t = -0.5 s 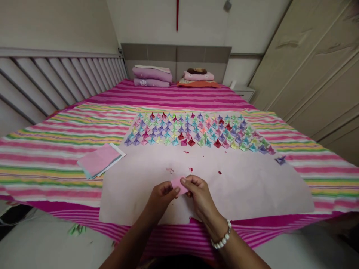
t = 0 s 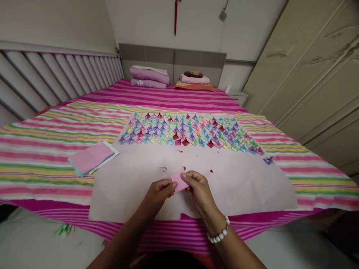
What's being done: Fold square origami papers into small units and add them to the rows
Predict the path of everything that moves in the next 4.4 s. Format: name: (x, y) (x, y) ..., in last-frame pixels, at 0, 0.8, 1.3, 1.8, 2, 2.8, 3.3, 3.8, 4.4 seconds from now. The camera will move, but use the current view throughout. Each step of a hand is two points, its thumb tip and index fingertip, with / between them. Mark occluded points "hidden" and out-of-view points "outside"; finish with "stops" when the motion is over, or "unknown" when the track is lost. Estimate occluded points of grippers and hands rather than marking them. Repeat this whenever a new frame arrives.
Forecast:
folded pink origami paper: (179, 182) (181, 184) (178, 184) (175, 189) (175, 191) (172, 193) (174, 189) (176, 189) (172, 190)
left hand: (179, 183)/(176, 193) (182, 184)/(179, 187) (179, 188)/(177, 182) (173, 195)/(174, 192) (173, 195)/(175, 192) (173, 193)/(171, 193) (171, 194)/(168, 190) (169, 193)/(167, 192) (170, 194)/(174, 185)
right hand: (182, 174)/(185, 181) (187, 174)/(185, 180) (181, 189)/(181, 182) (182, 195)/(178, 188) (180, 195)/(178, 188) (178, 198)/(174, 195) (173, 195)/(177, 179) (174, 192)/(179, 172) (172, 194)/(179, 171)

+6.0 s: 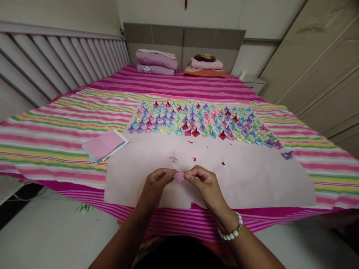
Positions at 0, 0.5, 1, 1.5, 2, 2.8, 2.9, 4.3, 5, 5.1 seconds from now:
left hand: (174, 172)/(176, 171) (178, 176)/(177, 174) (179, 180)/(179, 179) (181, 180)/(180, 179) (184, 179)/(182, 173) (182, 180)/(186, 177) (181, 177)/(183, 176) (179, 168)/(171, 183) (184, 179)/(181, 176) (184, 181)/(178, 174)
right hand: (185, 175)/(185, 177) (187, 171)/(183, 176) (185, 175)/(183, 177) (185, 181)/(183, 179) (184, 177)/(180, 178) (186, 171)/(184, 174) (188, 169)/(185, 176) (179, 182)/(186, 191) (187, 176)/(189, 185) (187, 176)/(190, 185)

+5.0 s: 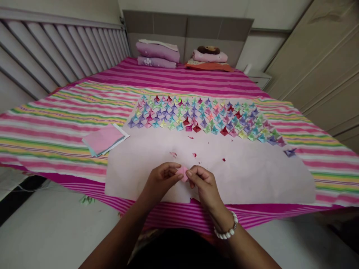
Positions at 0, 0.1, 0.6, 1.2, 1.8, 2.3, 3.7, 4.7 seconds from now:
left hand: (184, 174)/(181, 171) (183, 176)/(178, 169) (183, 176)/(179, 174) (185, 176)/(182, 176) (186, 177)/(180, 175) (186, 177)/(179, 162) (184, 179)/(185, 177) (181, 174)/(181, 173)
right hand: (187, 171)/(188, 180) (187, 171)/(189, 180) (186, 176)/(187, 170) (184, 176)/(185, 175) (187, 178)/(185, 177) (184, 174)/(187, 164) (188, 181)/(183, 172) (184, 176)/(186, 173)

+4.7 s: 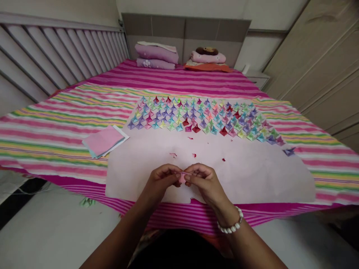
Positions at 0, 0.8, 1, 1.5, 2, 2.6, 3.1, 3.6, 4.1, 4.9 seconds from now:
folded pink origami paper: (183, 176) (185, 176) (182, 176) (182, 176) (182, 172) (184, 158) (181, 151) (181, 155) stops
left hand: (181, 175)/(181, 174) (184, 179)/(179, 180) (185, 180)/(178, 174) (180, 172)/(181, 180) (180, 165)/(179, 175) (182, 159)/(185, 158) (179, 152)/(180, 153) (179, 154)/(181, 155) (175, 154)/(178, 153) (175, 155)/(179, 155)
right hand: (184, 176)/(186, 173) (184, 179)/(185, 176) (184, 175)/(185, 176) (184, 171)/(185, 176) (184, 166)/(185, 168) (186, 152)/(187, 156) (184, 151)/(183, 149) (184, 153)/(181, 154) (187, 155)/(184, 155) (187, 155)/(183, 155)

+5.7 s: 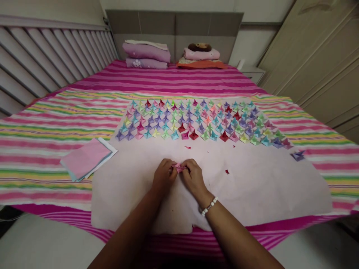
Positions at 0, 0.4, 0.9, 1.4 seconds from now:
left hand: (174, 168)/(178, 165) (174, 168)/(178, 167) (174, 169)/(178, 170) (171, 169)/(173, 171)

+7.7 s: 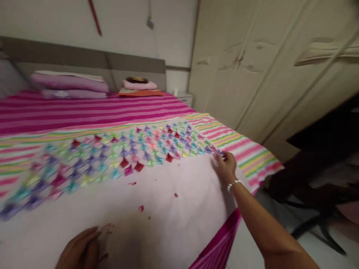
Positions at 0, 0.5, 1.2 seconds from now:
right hand: (219, 153)/(220, 152) (137, 210)/(136, 207) (113, 242)/(106, 240)

